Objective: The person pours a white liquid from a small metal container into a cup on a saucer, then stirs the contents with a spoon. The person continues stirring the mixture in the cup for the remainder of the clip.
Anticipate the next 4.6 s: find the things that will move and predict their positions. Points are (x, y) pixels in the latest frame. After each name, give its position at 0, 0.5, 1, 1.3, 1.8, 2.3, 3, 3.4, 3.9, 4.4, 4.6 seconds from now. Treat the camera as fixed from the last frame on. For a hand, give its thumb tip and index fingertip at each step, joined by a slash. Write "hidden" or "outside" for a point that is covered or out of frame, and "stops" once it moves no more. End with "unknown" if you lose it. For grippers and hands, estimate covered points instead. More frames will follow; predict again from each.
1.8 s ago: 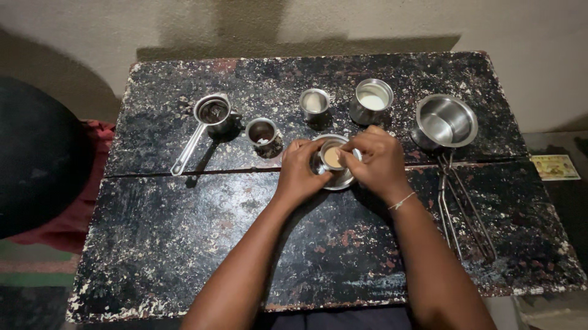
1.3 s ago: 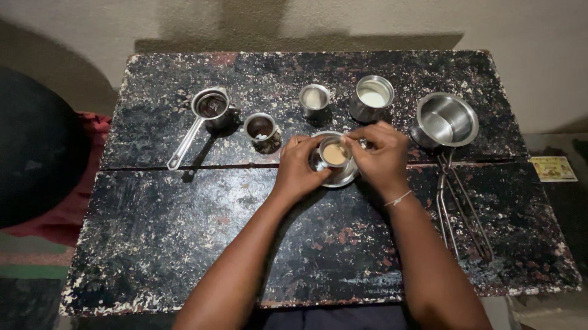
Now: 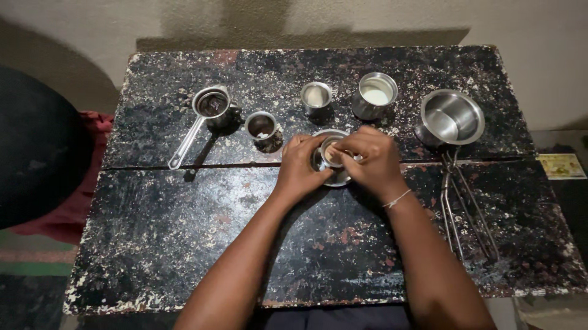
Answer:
small steel spoon: (332, 154) (336, 152) (341, 151) (346, 144) (348, 145) (361, 131) (350, 143) (348, 143) (361, 130) (341, 147) (335, 151)
right hand: (336, 151)/(338, 147) (337, 150)/(340, 145) (345, 146)/(350, 141) (355, 132)/(358, 127) (363, 131)/(363, 131) (382, 119)/(384, 117) (360, 129)/(362, 129) (360, 129)/(362, 129) (383, 120)/(388, 117) (347, 140)/(350, 137) (338, 148)/(341, 145)

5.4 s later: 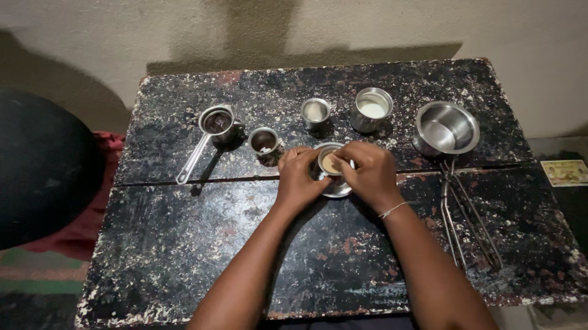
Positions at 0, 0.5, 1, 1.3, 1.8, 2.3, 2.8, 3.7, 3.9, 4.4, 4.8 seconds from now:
small steel spoon: (334, 162) (339, 163) (344, 156) (346, 155) (340, 160) (337, 158) (334, 160) (332, 160) (335, 157) (334, 158) (342, 158)
left hand: (329, 178)/(325, 152) (333, 187)/(324, 151) (344, 208)/(315, 135) (342, 203)/(313, 134) (339, 198)/(317, 139) (328, 176)/(320, 150) stops
right hand: (336, 158)/(339, 154) (341, 159)/(344, 156) (351, 145)/(354, 143) (350, 146)/(354, 144) (342, 154)/(346, 152) (340, 155)/(341, 153) (336, 159)/(338, 154) (341, 159)/(339, 154) (343, 157)/(341, 153) (339, 158)/(341, 156) (344, 156)/(347, 155)

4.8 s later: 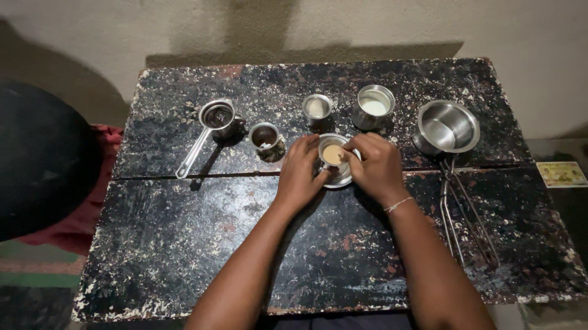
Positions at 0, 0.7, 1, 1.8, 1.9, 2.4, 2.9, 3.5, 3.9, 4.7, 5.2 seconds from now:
small steel spoon: (343, 153) (339, 154) (339, 153) (346, 149) (347, 149) (355, 138) (355, 137) (339, 152) stops
right hand: (345, 152)/(348, 150) (343, 152)/(342, 150) (343, 152)/(345, 148) (353, 140)/(355, 140) (354, 139)/(356, 139) (374, 127)/(375, 126) (375, 131)/(379, 132) (342, 149)/(346, 146) (344, 151)/(348, 149) (344, 145)/(348, 140) (346, 147)/(350, 141)

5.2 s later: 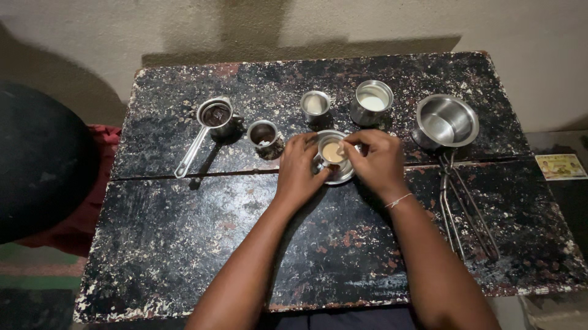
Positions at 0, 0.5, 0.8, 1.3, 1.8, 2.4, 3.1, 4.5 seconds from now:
small steel spoon: (341, 148) (344, 145) (341, 149) (344, 145) (347, 142) (355, 138) (347, 146) (345, 147)
right hand: (344, 145)/(348, 138) (352, 136)/(355, 132) (343, 143)/(347, 139) (353, 137)/(355, 133) (357, 132)/(360, 131) (371, 122)/(375, 122) (358, 133)/(361, 134) (355, 134)/(356, 133)

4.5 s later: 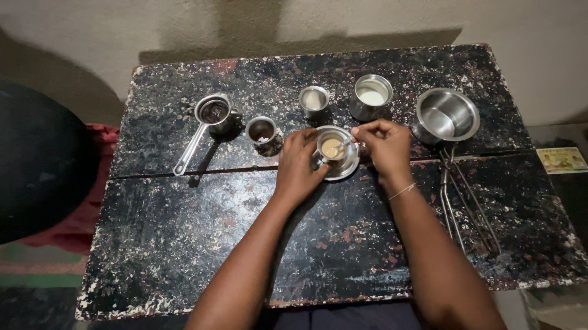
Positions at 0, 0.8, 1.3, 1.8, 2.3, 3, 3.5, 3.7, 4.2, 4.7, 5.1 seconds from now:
small steel spoon: (345, 144) (359, 125) (346, 140) (351, 136) (360, 126) (349, 136) (337, 145) stops
right hand: (355, 130)/(356, 129) (379, 115)/(385, 115) (356, 127)/(357, 127) (364, 124)/(365, 126) (382, 114)/(388, 114) (362, 126)/(365, 124) (340, 143)/(343, 138) (341, 144)/(344, 141) (343, 142)/(346, 140) (342, 141)/(346, 138) (339, 139)/(343, 135)

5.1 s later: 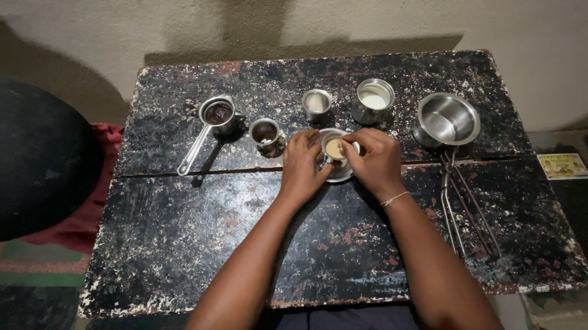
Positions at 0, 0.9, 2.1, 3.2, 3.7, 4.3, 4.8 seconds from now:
small steel spoon: (341, 147) (346, 143) (357, 138) (340, 149) (335, 149) stops
left hand: (330, 169)/(323, 139) (332, 168)/(325, 140) (333, 167)/(323, 135) (338, 168)/(325, 138) (340, 154)/(326, 141) (337, 163)/(328, 143) (339, 165)/(330, 142)
right hand: (342, 142)/(346, 138) (358, 132)/(361, 130) (367, 128)/(371, 124) (340, 143)/(344, 141) (335, 146)/(340, 145) (335, 142)/(338, 139) (336, 143)/(337, 136)

